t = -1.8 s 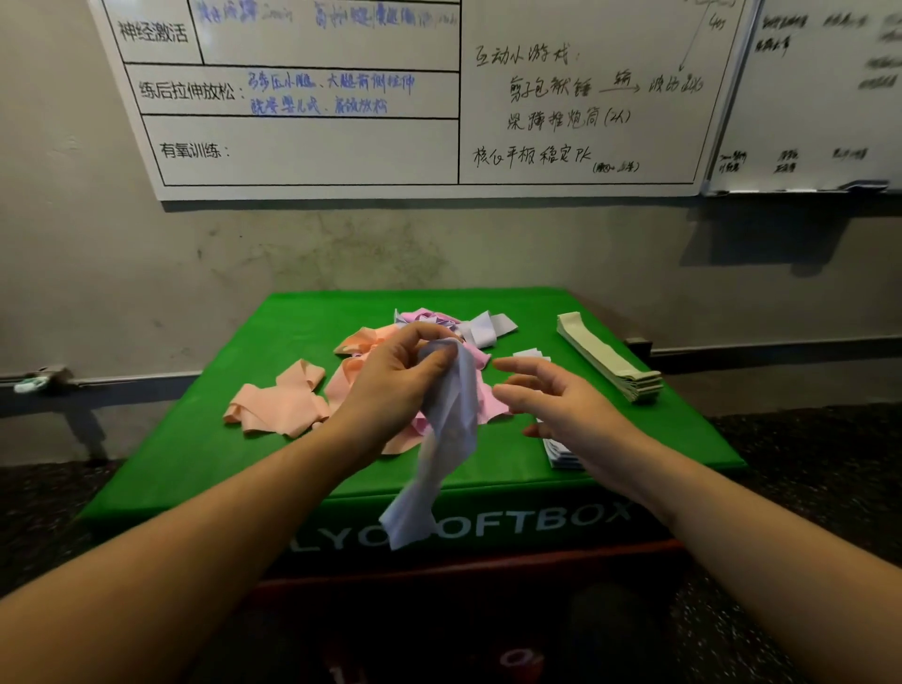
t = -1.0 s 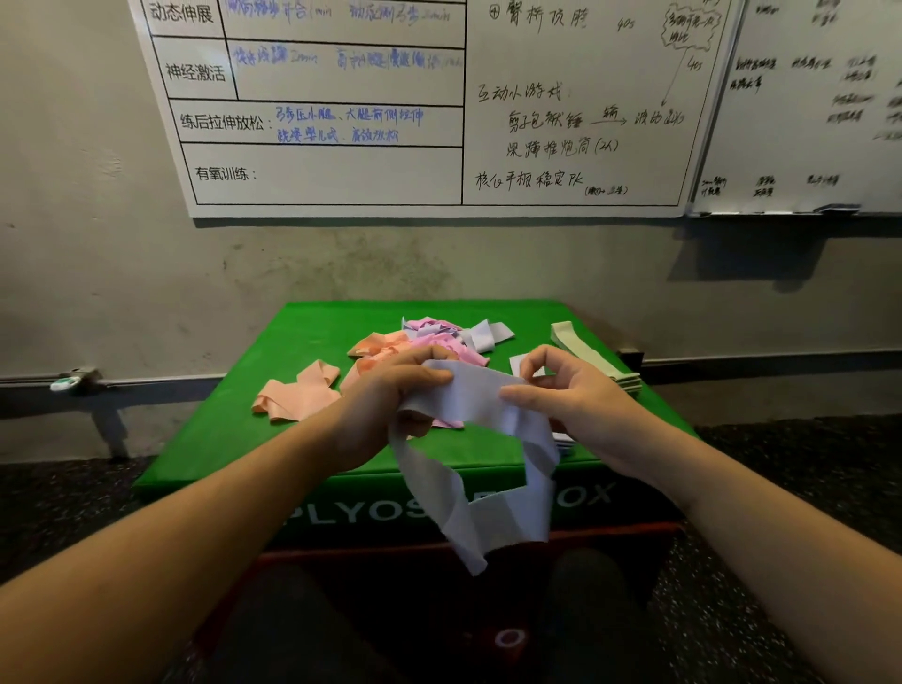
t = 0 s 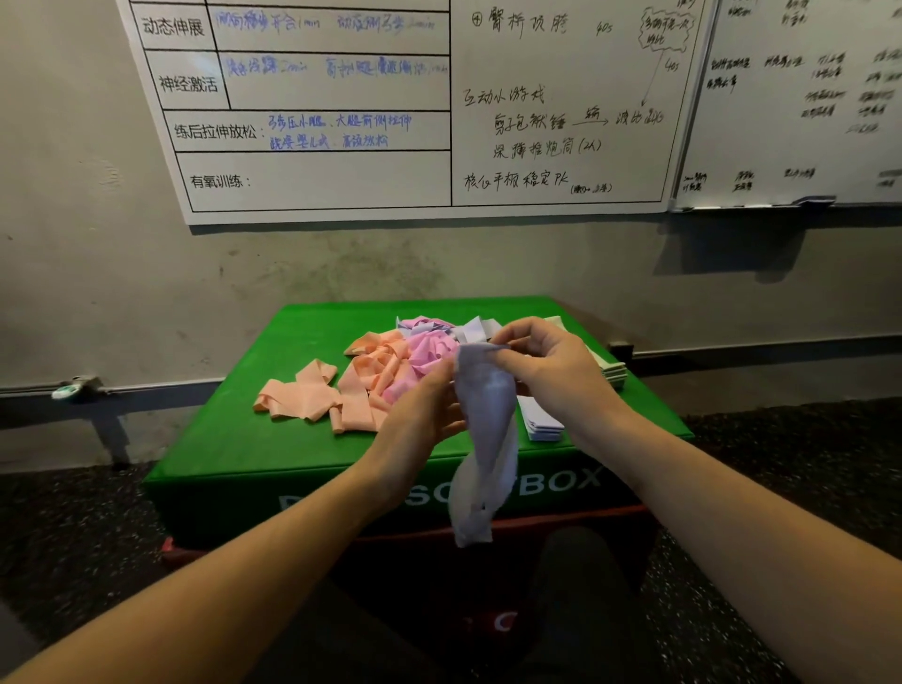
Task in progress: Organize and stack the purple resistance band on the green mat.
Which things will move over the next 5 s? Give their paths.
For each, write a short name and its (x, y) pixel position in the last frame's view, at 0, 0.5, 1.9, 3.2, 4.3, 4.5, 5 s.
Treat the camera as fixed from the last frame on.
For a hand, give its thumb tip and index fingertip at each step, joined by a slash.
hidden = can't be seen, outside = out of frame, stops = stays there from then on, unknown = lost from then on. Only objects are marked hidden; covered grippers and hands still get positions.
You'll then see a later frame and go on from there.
light purple resistance band: (485, 430) (475, 447) (512, 496) (469, 460) (471, 464) (475, 471) (456, 462)
left hand: (457, 358)/(486, 362) (454, 363)/(475, 373) (513, 434)/(506, 432) (435, 408)/(433, 405) (428, 420)/(447, 425) (433, 434)/(449, 437) (418, 404)/(436, 412)
right hand: (490, 355)/(492, 345) (479, 393)/(506, 353) (496, 461)/(506, 445) (495, 491)/(497, 497) (534, 470)/(553, 500) (542, 469)/(570, 492) (504, 512)/(516, 483)

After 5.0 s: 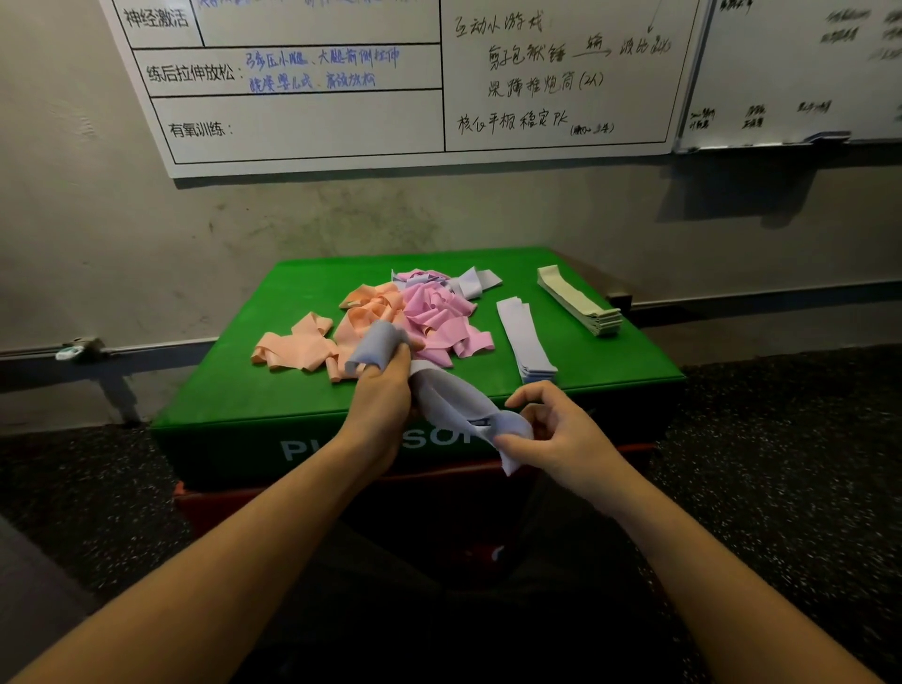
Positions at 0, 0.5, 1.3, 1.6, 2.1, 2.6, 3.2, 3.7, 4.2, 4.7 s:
light purple resistance band: (444, 395) (462, 393) (456, 369) (471, 354) (512, 325) (526, 325) (529, 347) stops
left hand: (407, 343)/(425, 351) (426, 355)/(445, 363) (424, 325)/(428, 324) (433, 308)/(444, 308) (490, 298)/(494, 281) (514, 302)/(515, 291) (501, 301)/(500, 299) (452, 317)/(448, 314) stops
right hand: (492, 442)/(504, 416) (528, 431)/(542, 417) (501, 481)/(492, 424) (536, 417)/(526, 408) (550, 370)/(542, 364) (544, 354)/(539, 351) (540, 332)/(532, 331) (488, 306)/(479, 305) (473, 298)/(474, 296) (474, 264)/(473, 254)

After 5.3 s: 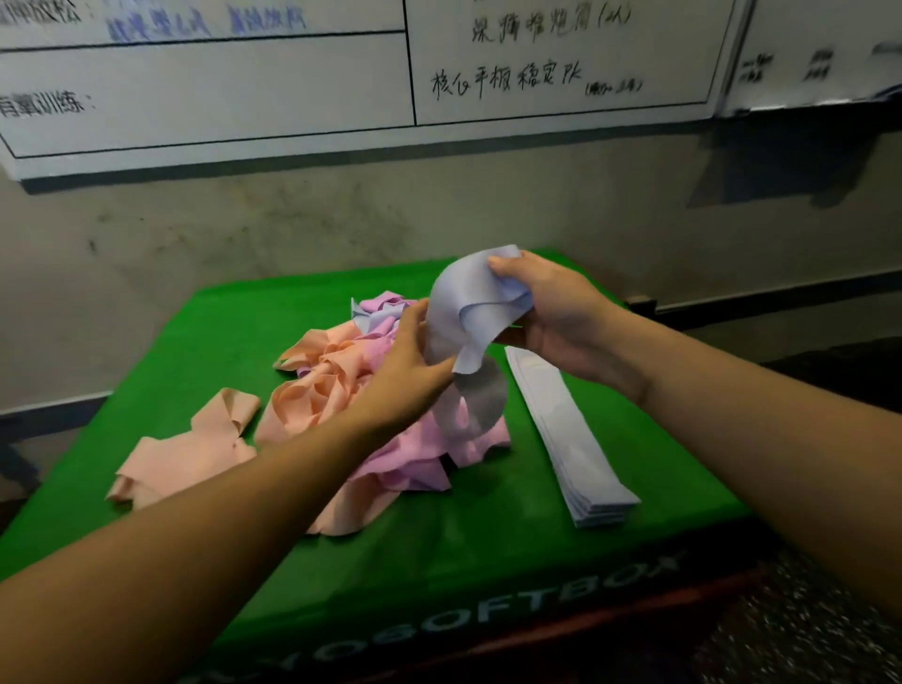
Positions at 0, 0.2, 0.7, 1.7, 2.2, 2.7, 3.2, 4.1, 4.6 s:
light purple resistance band: (472, 324) (478, 362) (496, 441) outside outside outside outside (493, 633) (478, 614)
left hand: (482, 353)/(454, 309) (465, 359)/(468, 345) (403, 430)/(414, 416) (400, 571)/(436, 553) (479, 623)/(498, 579) (533, 654)/(555, 570) (540, 616)/(554, 530) (376, 501)/(367, 432) (393, 513)/(381, 457)
right hand: (486, 263)/(473, 262) (503, 271)/(487, 269) (546, 341)/(541, 340) (468, 568)/(501, 576) (514, 568)/(544, 563) (523, 573)/(560, 584) (548, 557)/(562, 470) outside/(590, 660) outside

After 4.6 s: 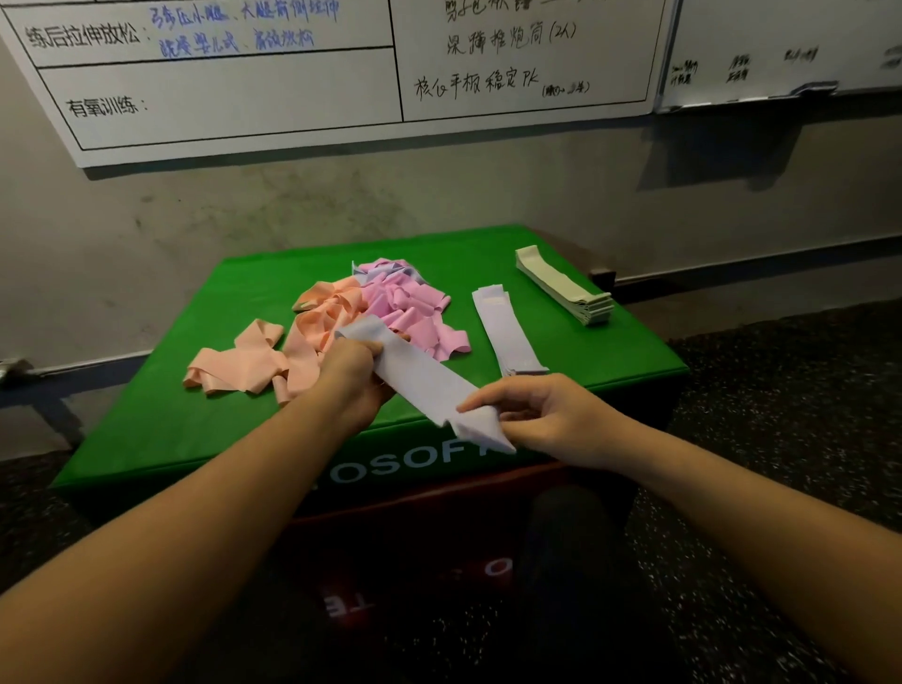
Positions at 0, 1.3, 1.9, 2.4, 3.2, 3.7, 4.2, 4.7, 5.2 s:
light purple resistance band: (426, 384) (501, 304) (508, 322) (511, 333) (507, 344) stops
light purple resistance band: hidden hidden hidden hidden (396, 276) (396, 276) (390, 280) (392, 276) (411, 288)
left hand: (381, 356)/(374, 333) (464, 281)/(471, 277) (479, 290)/(482, 285) (480, 298)/(481, 289) (406, 295)/(401, 286) (394, 298)/(394, 291) (387, 297)/(387, 302) (387, 296)/(375, 295) (377, 307)/(369, 301)
right hand: (489, 429)/(461, 406) (555, 322)/(553, 317) (531, 361)/(523, 357) (530, 371)/(526, 370) (486, 314)/(477, 312) (414, 275)/(404, 272) (412, 286)/(411, 289) (412, 281)/(420, 277) (408, 286)/(410, 290)

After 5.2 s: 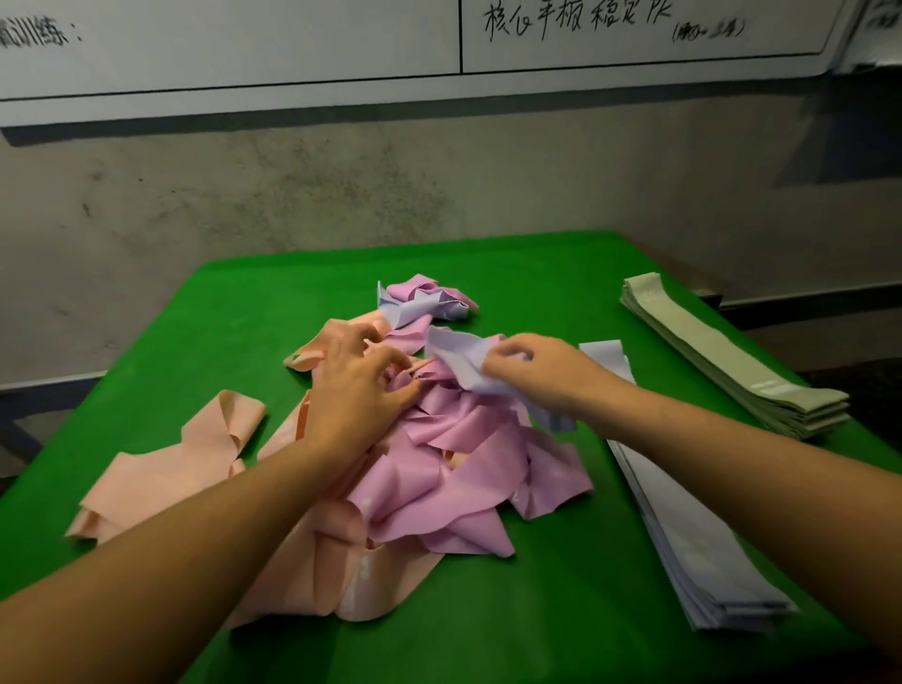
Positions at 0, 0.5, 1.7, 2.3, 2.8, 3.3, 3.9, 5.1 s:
light purple resistance band: (486, 367) (552, 431) outside hidden hidden hidden hidden hidden
left hand: (419, 380)/(406, 368) (419, 372)/(410, 351) outside unknown
right hand: (481, 362)/(481, 365) (503, 404)/(517, 403) outside unknown

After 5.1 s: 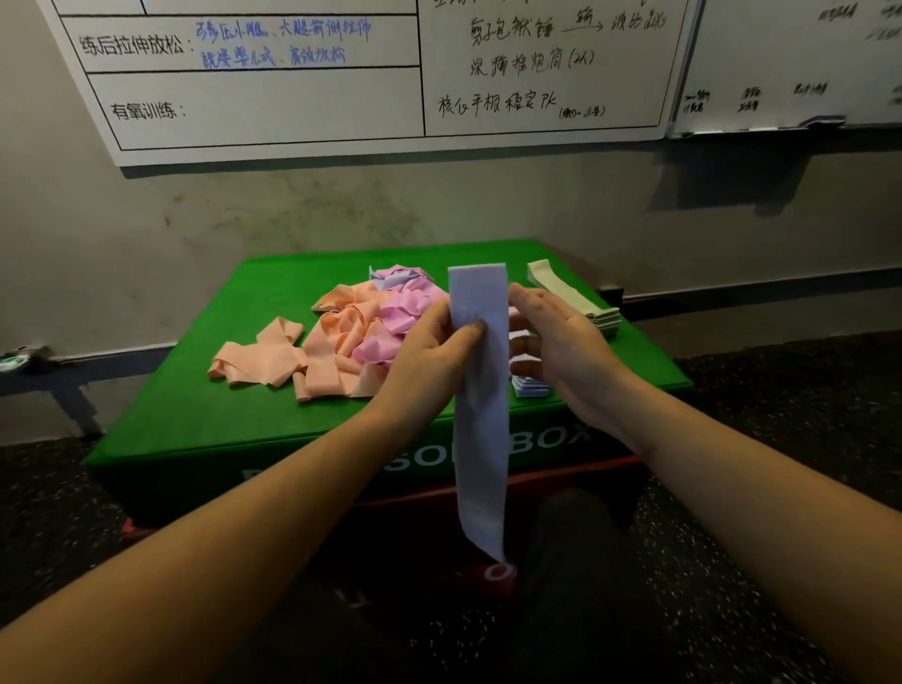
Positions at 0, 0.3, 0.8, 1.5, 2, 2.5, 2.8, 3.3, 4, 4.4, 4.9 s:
light purple resistance band: (482, 409) (489, 351) (489, 330) (520, 316) (518, 332) (519, 338) (517, 349) stops
light purple resistance band: (395, 278) (395, 278) (395, 278) (395, 278) (395, 278) (395, 278) (395, 278) (395, 278) (392, 280) (401, 268) (430, 284)
left hand: (477, 322)/(487, 306) (456, 294)/(466, 282) (444, 283)/(440, 267) (492, 290)/(486, 276) (501, 302)/(497, 285) (500, 301)/(494, 284) (476, 298)/(478, 297) (403, 304)/(396, 296) (403, 309)/(400, 299) (402, 310)/(391, 280) (419, 311)/(415, 283)
right hand: (503, 290)/(498, 307) (497, 387)/(495, 382) (538, 385)/(537, 370) (555, 358)/(545, 349) (542, 367)/(536, 361) (538, 375)/(531, 370) (537, 340)/(529, 340) (459, 298)/(448, 296) (420, 285)/(421, 283) (423, 283)/(426, 275) (451, 258)/(445, 241)

